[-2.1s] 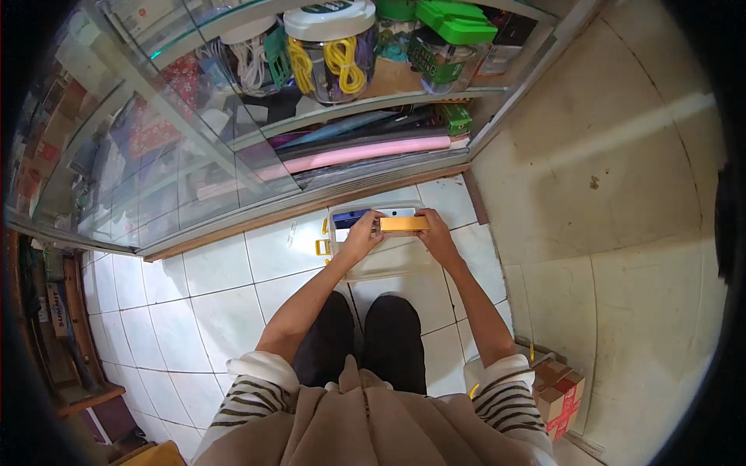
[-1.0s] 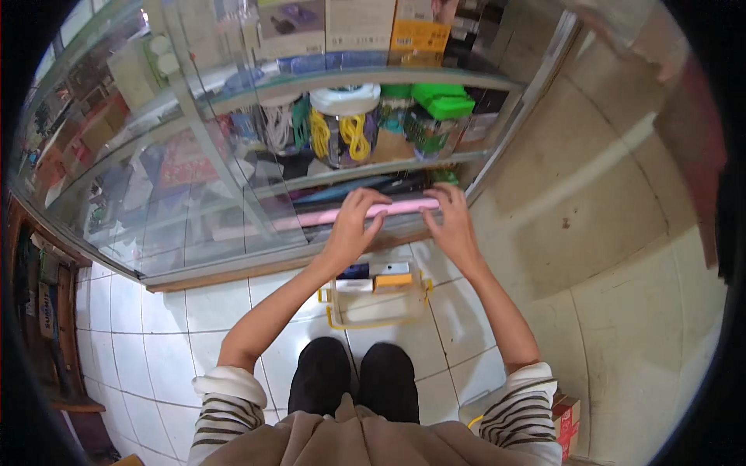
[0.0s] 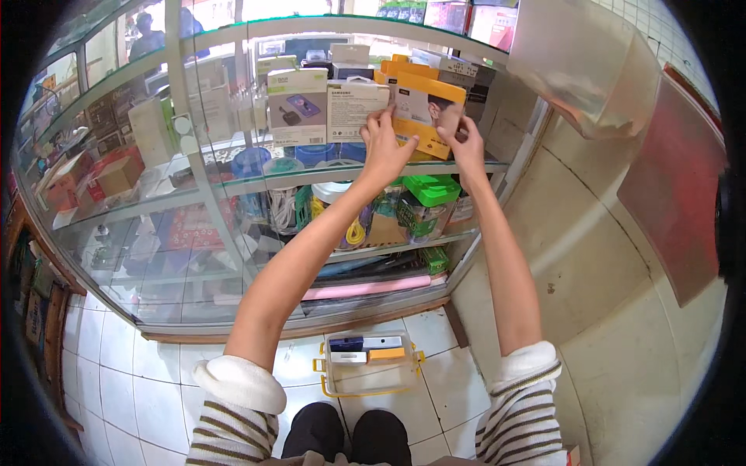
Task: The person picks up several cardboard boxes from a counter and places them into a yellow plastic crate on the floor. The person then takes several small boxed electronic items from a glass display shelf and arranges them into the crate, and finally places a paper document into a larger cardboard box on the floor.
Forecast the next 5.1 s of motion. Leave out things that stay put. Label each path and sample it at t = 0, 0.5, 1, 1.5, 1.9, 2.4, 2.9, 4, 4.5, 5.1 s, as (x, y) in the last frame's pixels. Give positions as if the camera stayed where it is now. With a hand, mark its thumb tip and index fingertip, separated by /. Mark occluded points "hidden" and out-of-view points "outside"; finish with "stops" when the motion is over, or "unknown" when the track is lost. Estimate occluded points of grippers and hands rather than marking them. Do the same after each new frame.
orange product box: (424, 114) (412, 331) (390, 361) stops
orange product box: hidden (406, 117) (406, 117) (406, 117) (406, 117) (406, 117) (423, 87) (399, 353) (389, 368) (389, 369)
left hand: (413, 140)/(389, 106) (389, 346)/(382, 319) (381, 372)/(375, 356) (374, 370)/(376, 362) (371, 358)/(366, 342) (433, 119)/(428, 88) (421, 112)/(424, 74) (388, 366)/(385, 344) (379, 377)/(377, 362) (377, 369)/(371, 357)
right hand: (439, 127)/(451, 117) (432, 343)/(445, 317) (409, 367)/(405, 356) (400, 364)/(399, 359) (398, 361)/(401, 348) (443, 118)/(450, 99) (437, 92)/(434, 67) (418, 362)/(421, 350) (404, 371)/(403, 367) (404, 364)/(400, 359)

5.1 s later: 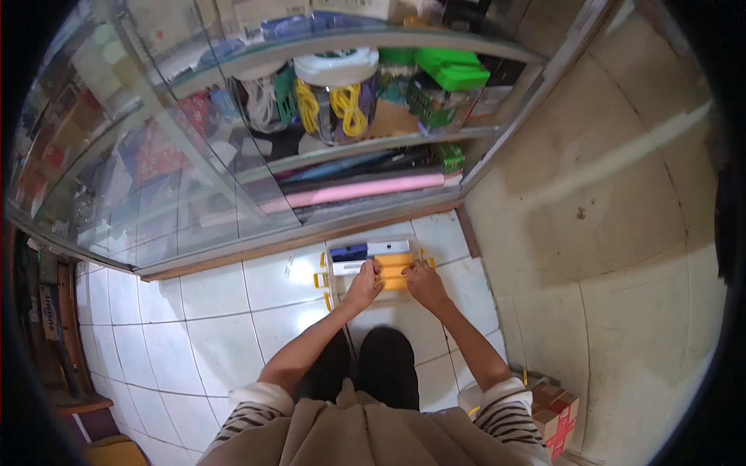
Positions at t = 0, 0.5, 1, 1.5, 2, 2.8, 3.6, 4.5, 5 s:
white Samsung box: outside outside outside (363, 272) (355, 281) (351, 272) (351, 278) stops
orange product box: hidden outside outside hidden hidden hidden outside outside (400, 290)
left hand: (381, 282)/(375, 268) (392, 7)/outside (372, 6)/outside (349, 281)/(342, 247) (344, 287)/(343, 273) (339, 280)/(338, 276) outside (432, 21)/outside (394, 293)/(395, 270)
right hand: (412, 276)/(407, 270) (432, 6)/outside (401, 5)/outside (390, 283)/(397, 256) (368, 281)/(368, 276) (368, 278)/(368, 274) outside (496, 27)/(507, 7) (420, 288)/(420, 277)

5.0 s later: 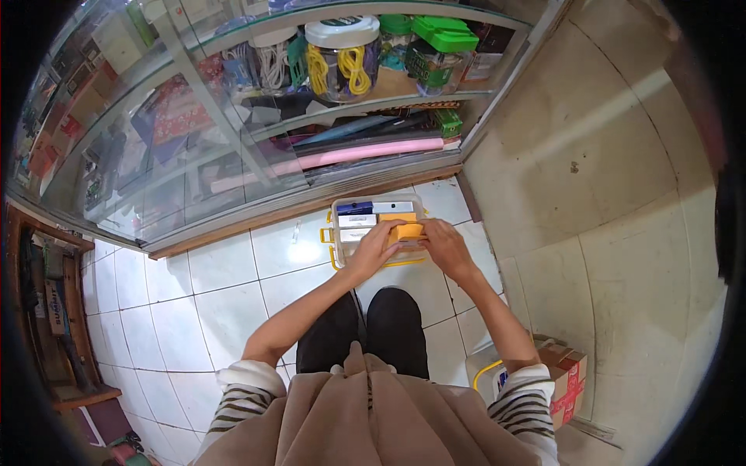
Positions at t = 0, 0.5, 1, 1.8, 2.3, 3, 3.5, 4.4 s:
orange product box: (408, 232) (401, 237) (399, 250) (402, 253) (407, 249) stops
white product box: outside outside outside outside outside outside outside (368, 250)
left hand: (401, 245)/(402, 222) (394, 249)/(394, 229) (399, 254)/(389, 236) (391, 257)/(385, 242) (388, 200)/(385, 186) outside outside (355, 265)/(357, 245)
right hand: (426, 239)/(426, 228) (416, 244)/(415, 233) (412, 257)/(409, 251) (418, 247)/(414, 230) (432, 179)/(423, 165) outside outside (384, 260)/(380, 244)

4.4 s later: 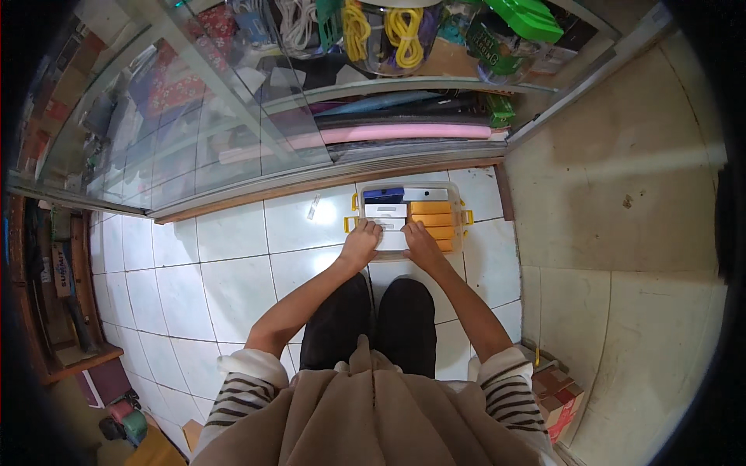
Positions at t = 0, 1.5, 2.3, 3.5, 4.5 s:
white product box: (392, 241) (376, 274) (376, 274) hidden hidden
green and white charger box: outside outside (518, 92) (386, 218) (383, 230)
left hand: (374, 251)/(379, 231) outside (458, 159)/(444, 82) (372, 230)/(362, 199) outside
right hand: (406, 249)/(404, 232) outside (518, 137)/(552, 112) (395, 225)/(409, 196) outside

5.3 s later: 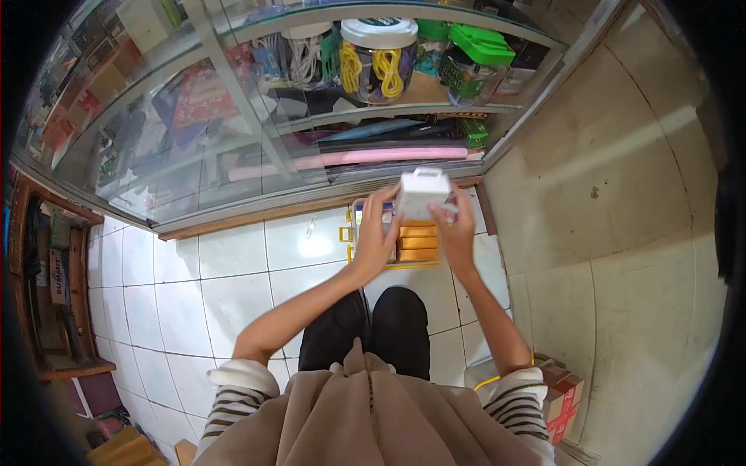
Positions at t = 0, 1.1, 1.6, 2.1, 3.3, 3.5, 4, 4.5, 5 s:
small white box: (423, 195) (406, 215) (405, 215) (405, 215) hidden hidden hidden hidden hidden
small white box: hidden hidden outside outside (407, 210) stops
left hand: (399, 216)/(396, 189) (392, 210)/(388, 196) outside outside (402, 233)/(389, 211) (401, 236)/(387, 215) (402, 129)/(385, 89) outside outside
right hand: (432, 208)/(447, 185) (416, 210)/(422, 206) outside outside (410, 224)/(420, 210) (409, 225)/(416, 213) (452, 108)/(450, 94) outside outside

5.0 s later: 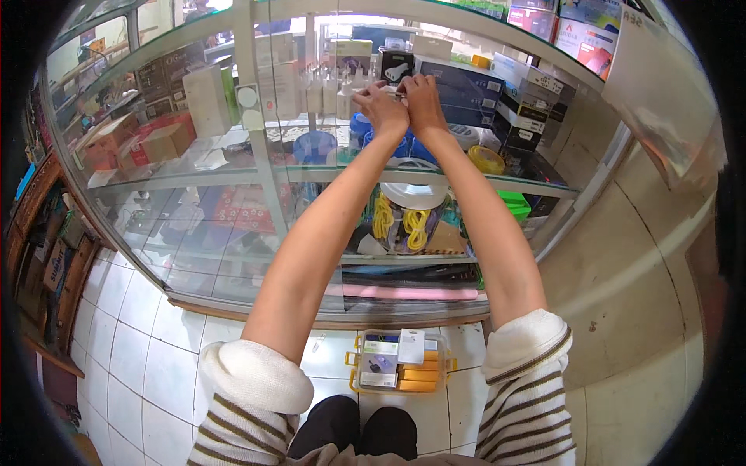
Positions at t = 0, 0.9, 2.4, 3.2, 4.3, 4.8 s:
small white box: (394, 96) (441, 348) stops
black product box: (396, 68) (396, 68) (396, 68) (397, 67) (428, 81) (427, 325)
left hand: (400, 97)/(378, 82) (432, 344)/(435, 334) (428, 113)/(413, 98) (402, 83)/(384, 66) (424, 94)/(399, 74) (422, 318)/(400, 285)
right hand: (402, 97)/(400, 84) (446, 337)/(450, 333) (447, 131)/(448, 114) (404, 72)/(409, 42) (435, 104)/(456, 54) (436, 350)/(454, 316)

